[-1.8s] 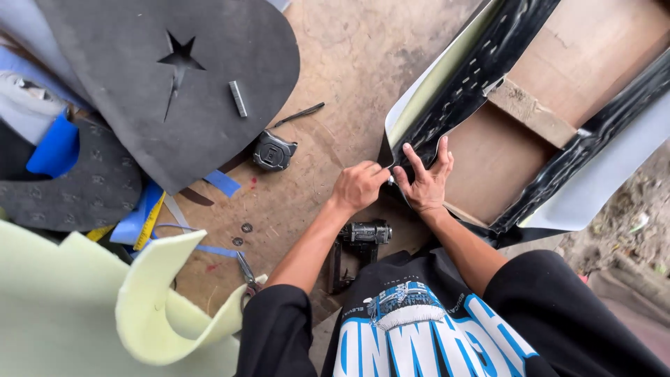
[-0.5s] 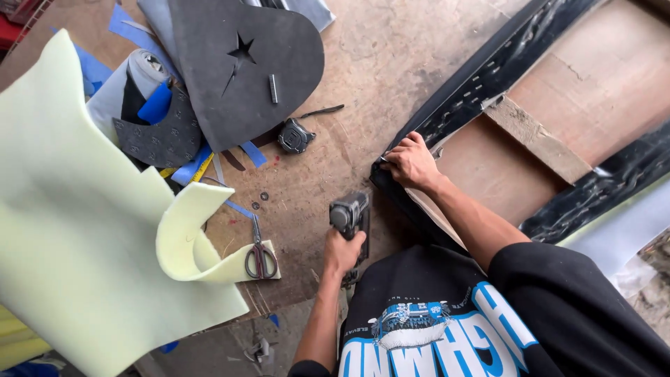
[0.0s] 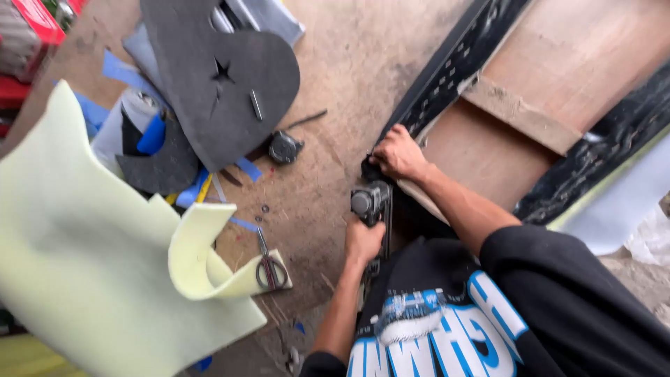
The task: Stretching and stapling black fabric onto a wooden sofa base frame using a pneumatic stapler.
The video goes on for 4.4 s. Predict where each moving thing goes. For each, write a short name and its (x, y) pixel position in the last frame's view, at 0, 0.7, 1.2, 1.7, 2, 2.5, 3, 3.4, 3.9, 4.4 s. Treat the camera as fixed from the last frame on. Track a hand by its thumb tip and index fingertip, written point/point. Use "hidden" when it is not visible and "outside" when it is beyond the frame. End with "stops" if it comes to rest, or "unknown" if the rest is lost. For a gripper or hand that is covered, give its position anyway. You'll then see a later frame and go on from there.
wooden sofa base frame with black fabric cover: (523, 115) (513, 117) (517, 116) (523, 110) (520, 108) (518, 110) (527, 107) (524, 106) (538, 124) (547, 118)
pneumatic stapler: (372, 215) (383, 233) (354, 268) (403, 248) (413, 248) (441, 260) (388, 252) (330, 228) stops
left hand: (378, 221)/(377, 227) (385, 248)/(383, 250) (372, 281)/(371, 293) (414, 264)/(416, 270) (427, 266)/(425, 255) (443, 283)/(442, 279) (394, 270)/(386, 264) (368, 163)/(333, 153) (477, 249)/(463, 245) (377, 168)/(361, 172)
right hand: (369, 161)/(378, 159) (362, 155)/(371, 153) (421, 212)/(436, 208) (429, 210)/(439, 208) (434, 207)/(441, 202) (443, 197)/(446, 193) (560, 150)/(634, 146) (552, 143)/(646, 140) (614, 77)/(663, 25) (401, 141)/(413, 112)

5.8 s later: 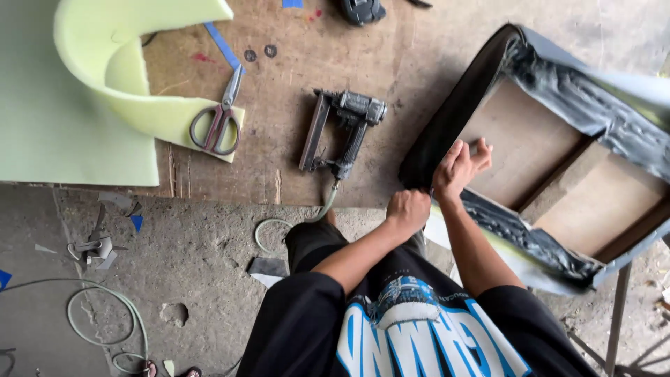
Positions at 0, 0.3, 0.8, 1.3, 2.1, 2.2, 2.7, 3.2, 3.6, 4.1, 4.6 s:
wooden sofa base frame with black fabric cover: (565, 176) (567, 190) (571, 191) (559, 190) (557, 185) (552, 189) (572, 189) (562, 212) (550, 208) (556, 201) (555, 200)
pneumatic stapler: (340, 129) (340, 129) (340, 126) (407, 206) (415, 209) (410, 213) (346, 160) (342, 165) stops
left hand: (422, 201)/(420, 204) (420, 205)/(417, 204) (357, 154)/(333, 121) (397, 220)/(393, 214) (405, 228)/(401, 217) (405, 227)/(402, 218) (355, 182)/(342, 152) (426, 157)/(453, 165) (410, 135)/(409, 133) (436, 124)/(434, 126) (431, 113)/(445, 79)
right hand: (456, 146)/(454, 153) (421, 190)/(471, 159) (424, 189)/(463, 155) (425, 196)/(461, 158) (439, 205)/(465, 159) (445, 204)/(467, 159) (424, 143)/(462, 134) (427, 208)/(453, 193) (453, 125)/(481, 124) (452, 130)/(475, 124) (415, 128)/(440, 124)

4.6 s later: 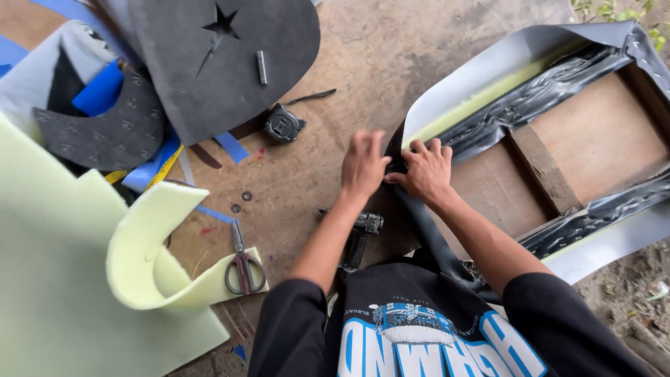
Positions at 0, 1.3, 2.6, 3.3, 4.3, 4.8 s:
wooden sofa base frame with black fabric cover: (544, 170) (537, 166) (538, 159) (553, 154) (518, 122) (501, 123)
pneumatic stapler: (356, 237) (393, 202) (394, 213) (416, 250) (333, 233) (336, 235)
left hand: (387, 165)/(378, 137) (401, 225)/(399, 222) (396, 236)/(394, 229) (415, 278)/(410, 271) (359, 242)/(324, 229) (417, 207)/(403, 223)
right hand: (384, 181)/(404, 162) (389, 159)/(403, 160) (418, 196)/(420, 199) (505, 223)/(514, 202) (442, 178)/(465, 150) (454, 161)/(484, 155)

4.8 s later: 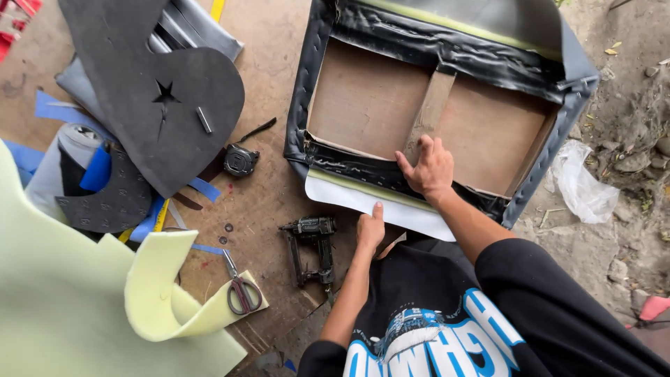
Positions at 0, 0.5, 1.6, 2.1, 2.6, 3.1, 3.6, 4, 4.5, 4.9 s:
wooden sofa base frame with black fabric cover: (432, 110) (429, 121) (416, 124) (415, 133) (417, 130) (416, 123) (478, 128) (467, 121) (436, 126) (432, 129)
pneumatic stapler: (310, 248) (310, 248) (311, 239) (355, 220) (379, 227) (320, 250) (352, 273) stops
left hand: (379, 207)/(376, 224) (386, 177)/(398, 193) (329, 242)/(299, 234) (363, 223)/(365, 230) (379, 245)/(378, 243) (357, 232)/(334, 214) (525, 174)/(524, 131) (513, 170)/(524, 143) (507, 186)/(494, 179) (488, 186)/(476, 175)
right hand: (394, 158)/(420, 145) (402, 174)/(421, 155) (376, 182)/(394, 181) (379, 180)/(389, 177) (410, 170)/(414, 171) (418, 218)/(433, 216) (531, 189)/(538, 192) (523, 209)/(527, 215) (504, 208)/(487, 234) (487, 209)/(473, 235)

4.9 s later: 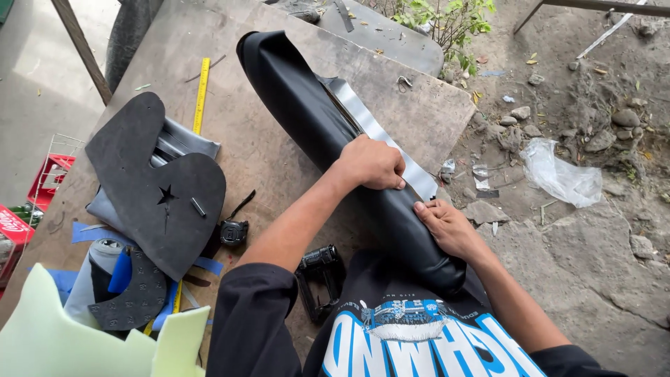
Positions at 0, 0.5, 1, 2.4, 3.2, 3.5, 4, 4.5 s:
wooden sofa base frame with black fabric cover: (351, 157) (357, 162) (366, 169) (339, 147) stops
pneumatic stapler: (319, 279) (319, 279) (319, 279) (315, 276) (347, 253) (359, 258) (336, 271) (314, 261)
left hand: (403, 185)/(396, 180) (406, 230)/(412, 195) (395, 199)/(396, 175) (336, 276)/(301, 271) (351, 269)/(351, 273) (360, 276)/(359, 279) (339, 287)/(335, 284) (323, 278)/(323, 283)
right hand: (417, 205)/(419, 231) (419, 199)/(430, 226) (421, 197)/(446, 213) (352, 223)/(370, 224) (356, 223)/(371, 225) (358, 224)/(372, 224) (329, 216)/(340, 206) (336, 209)/(345, 206)

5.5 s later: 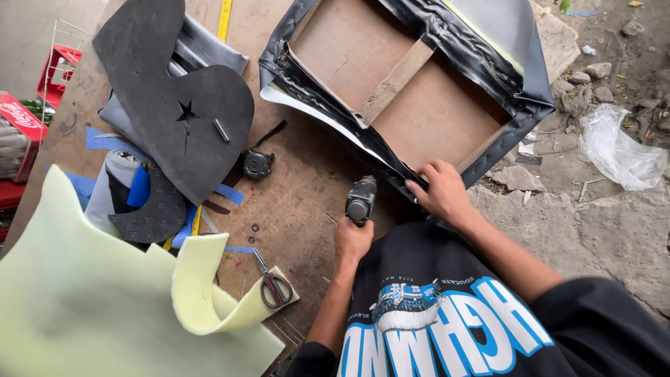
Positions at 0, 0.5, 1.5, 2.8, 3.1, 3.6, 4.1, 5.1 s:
wooden sofa base frame with black fabric cover: (396, 82) (399, 85) (462, 133) (449, 98) (465, 78) (435, 105) (405, 153) (380, 65)
left hand: (362, 223)/(361, 221) (361, 167)/(391, 141) (564, 157)/(571, 109) (669, 108)/(610, 119) outside/(622, 113) (648, 148)/(590, 161) (481, 217)/(470, 217) (380, 219)/(350, 199)
right hand: (410, 185)/(418, 175) (425, 230)/(452, 205) (610, 191)/(631, 188) (651, 137)/(633, 142) (642, 124)/(643, 130) (589, 174)/(586, 159) (527, 238)/(541, 201) (422, 175)/(461, 157)

